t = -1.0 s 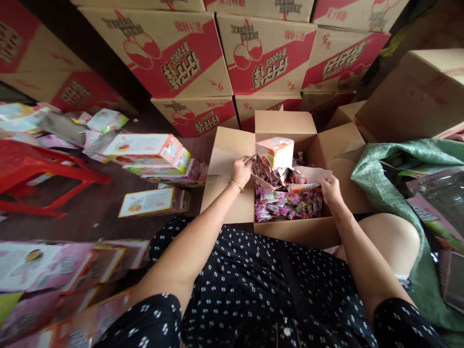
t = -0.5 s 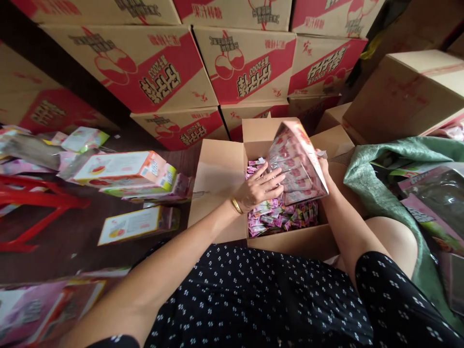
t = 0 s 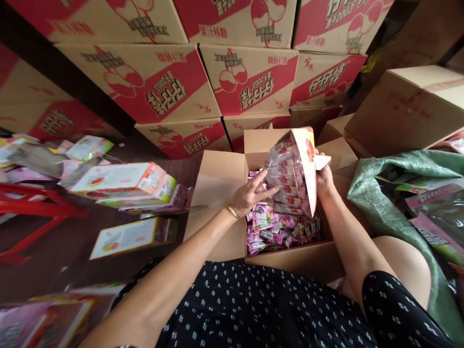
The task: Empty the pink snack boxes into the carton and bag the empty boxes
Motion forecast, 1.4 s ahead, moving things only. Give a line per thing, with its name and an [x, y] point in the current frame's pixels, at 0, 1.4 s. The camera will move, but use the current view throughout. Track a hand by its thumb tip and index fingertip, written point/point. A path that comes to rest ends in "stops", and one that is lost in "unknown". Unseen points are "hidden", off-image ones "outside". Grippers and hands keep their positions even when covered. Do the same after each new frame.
left hand: [259, 190]/[277, 188] [257, 193]/[271, 180]
right hand: [318, 151]/[317, 154] [331, 158]/[331, 161]

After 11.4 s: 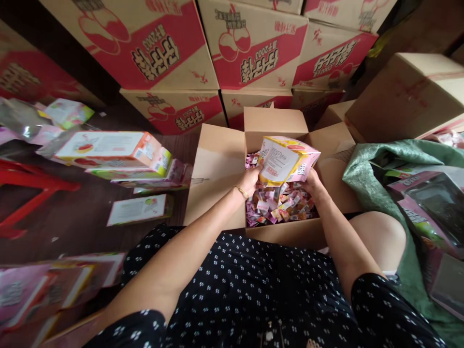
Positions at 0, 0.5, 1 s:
pink and yellow grapefruit snack box: [286, 161] [281, 145] [282, 132]
left hand: [265, 163]/[267, 170] [263, 154]/[263, 164] [262, 146]/[270, 154]
right hand: [296, 163]/[297, 162] [298, 161]/[292, 155] [300, 149]/[297, 148]

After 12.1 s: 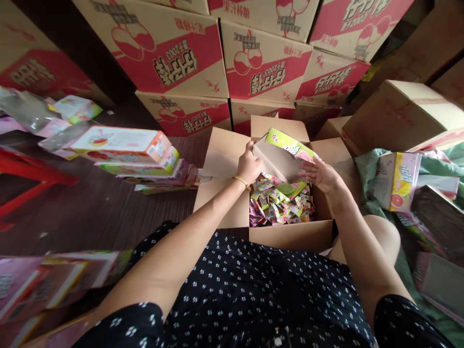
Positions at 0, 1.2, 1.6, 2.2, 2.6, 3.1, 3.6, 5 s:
pink and yellow grapefruit snack box: [396, 181] [396, 181] [396, 181] [396, 181] [415, 176] [398, 200] hidden outside
pink and green snack box: [283, 156] outside outside stops
green woven sack: [417, 232] [417, 232] outside outside outside outside [457, 278] outside
left hand: [257, 161]/[258, 144] [270, 190]/[272, 193] [282, 192]/[281, 192] [373, 193]/[371, 187] [366, 186]/[378, 178] [372, 167]/[382, 158] [359, 190]/[365, 191] [365, 192]/[365, 186]
right hand: [312, 156]/[304, 163] outside [391, 242]/[382, 235] [362, 228]/[350, 215] [403, 178]/[417, 160] [378, 225]/[366, 216] unknown

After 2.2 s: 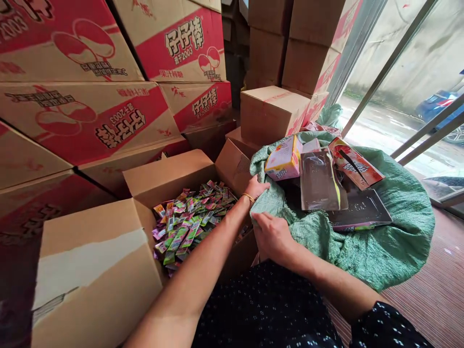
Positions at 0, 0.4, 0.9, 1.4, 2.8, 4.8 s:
pink and yellow grapefruit snack box: [283, 159] [285, 154] [294, 174] hidden [295, 169] [295, 169]
green woven sack: [348, 213] [343, 212] [343, 207] [323, 215] [347, 218] [311, 201]
left hand: [268, 183]/[266, 178] [255, 183]/[261, 171] [243, 169]/[249, 157] [241, 194]/[252, 189] [246, 194]/[251, 185] [226, 158]/[233, 148]
right hand: [255, 226]/[248, 219] [270, 164]/[272, 146] [290, 203]/[282, 200] unknown

